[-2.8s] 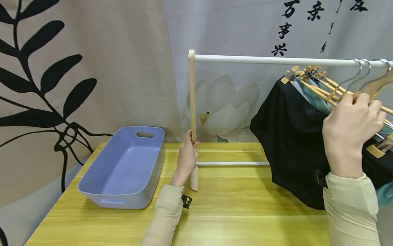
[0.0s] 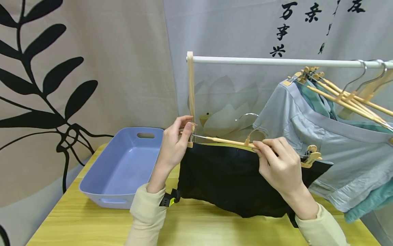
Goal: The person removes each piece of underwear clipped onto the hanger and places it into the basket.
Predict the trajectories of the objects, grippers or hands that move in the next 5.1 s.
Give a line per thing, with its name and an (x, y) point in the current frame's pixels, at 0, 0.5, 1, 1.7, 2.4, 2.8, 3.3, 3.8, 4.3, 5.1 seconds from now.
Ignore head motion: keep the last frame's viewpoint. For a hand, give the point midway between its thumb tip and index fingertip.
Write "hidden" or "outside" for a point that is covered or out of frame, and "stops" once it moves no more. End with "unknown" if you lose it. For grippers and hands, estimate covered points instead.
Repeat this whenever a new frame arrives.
black underwear: (236, 179) (234, 185) (230, 180) (228, 185) (229, 188) (257, 208) (256, 208) (257, 208) (261, 201) (259, 199)
wooden clip hanger: (247, 143) (242, 150) (243, 149) (239, 149) (239, 149) (237, 150) (230, 151) (227, 154) (222, 154) (217, 154)
left hand: (189, 121) (188, 137) (188, 137) (185, 138) (184, 139) (184, 139) (204, 140) (214, 154) (208, 153) (203, 153)
right hand: (252, 143) (247, 148) (246, 146) (242, 147) (242, 147) (240, 149) (234, 151) (230, 153) (261, 146) (268, 150)

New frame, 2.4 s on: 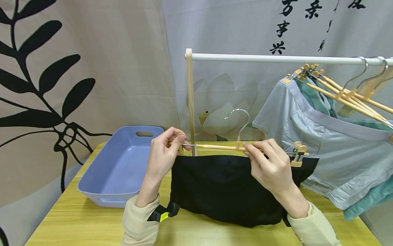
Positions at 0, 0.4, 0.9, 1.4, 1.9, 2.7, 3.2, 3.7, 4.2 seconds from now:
black underwear: (228, 188) (258, 207) (256, 207) (258, 208) (262, 200) (260, 199) (260, 199) (261, 200) (257, 208)
wooden clip hanger: (238, 148) (236, 148) (229, 149) (226, 153) (221, 153) (216, 152) stops
left hand: (183, 138) (183, 138) (203, 139) (214, 153) (208, 152) (202, 152) stops
right hand: (242, 146) (240, 147) (234, 150) (230, 152) (260, 145) (268, 149) stops

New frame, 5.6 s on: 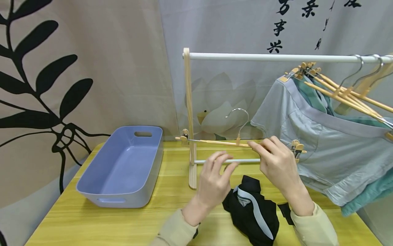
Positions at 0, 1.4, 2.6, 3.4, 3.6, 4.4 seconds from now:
black underwear: (253, 212) (239, 203) (127, 158) (136, 179) (125, 180) (125, 180)
wooden clip hanger: (238, 143) (259, 111) (256, 93) (251, 87) (248, 87) (232, 91)
left hand: (228, 165) (233, 195) (114, 153) (126, 161) (139, 154) (187, 136)
right hand: (252, 145) (269, 113) (268, 95) (263, 89) (261, 89) (248, 94)

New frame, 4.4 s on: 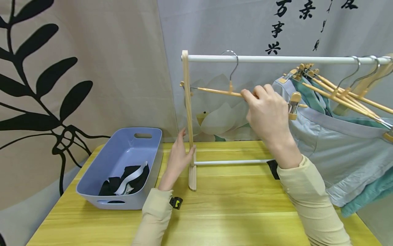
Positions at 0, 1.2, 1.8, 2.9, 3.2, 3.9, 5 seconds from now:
wooden clip hanger: (231, 92) (216, 95) (212, 94) stops
light grey underwear: (325, 146) (325, 146) (325, 146) (325, 146) (310, 140) (302, 136) (275, 153)
wooden clip hanger: (334, 97) (334, 97) (334, 97) (334, 97) (333, 97) (329, 94) (289, 115)
right hand: (246, 96) (228, 98) (244, 92) (337, 97) (337, 96) (334, 92) (290, 115)

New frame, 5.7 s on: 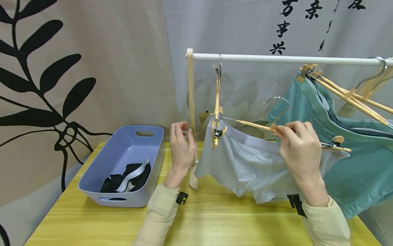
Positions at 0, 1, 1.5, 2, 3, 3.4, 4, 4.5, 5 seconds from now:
light grey underwear: (261, 164) (241, 172) (231, 171) (229, 173) (260, 207) (258, 207) (258, 207) (259, 201) (258, 201)
wooden clip hanger: (272, 129) (255, 142) (251, 143) (249, 144) (242, 148) (235, 150) (228, 154) (220, 152) (218, 153)
left hand: (186, 127) (198, 133) (195, 135) (194, 135) (190, 132) (218, 150) (212, 154) (204, 153) (203, 154)
right hand: (272, 129) (255, 139) (252, 141) (250, 142) (241, 147) (233, 150) (247, 153) (263, 150) (264, 156)

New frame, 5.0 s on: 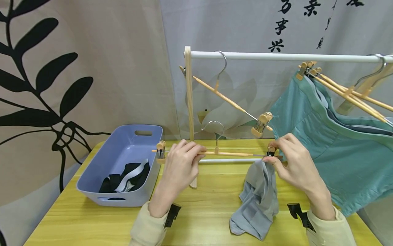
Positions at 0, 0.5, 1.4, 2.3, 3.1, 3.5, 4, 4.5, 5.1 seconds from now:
light grey underwear: (257, 200) (257, 201) (252, 205) (252, 205) (253, 207) (253, 205) (232, 198) (166, 154) (135, 167)
wooden clip hanger: (217, 152) (216, 153) (217, 152) (227, 154) (243, 144) (247, 141) (255, 138) (263, 135) (268, 134)
left hand: (201, 153) (202, 154) (203, 153) (212, 154) (261, 209) (251, 208) (227, 192) (160, 149) (122, 157)
right hand: (263, 155) (264, 154) (265, 152) (236, 153) (251, 145) (255, 145) (264, 141) (271, 140) (276, 138)

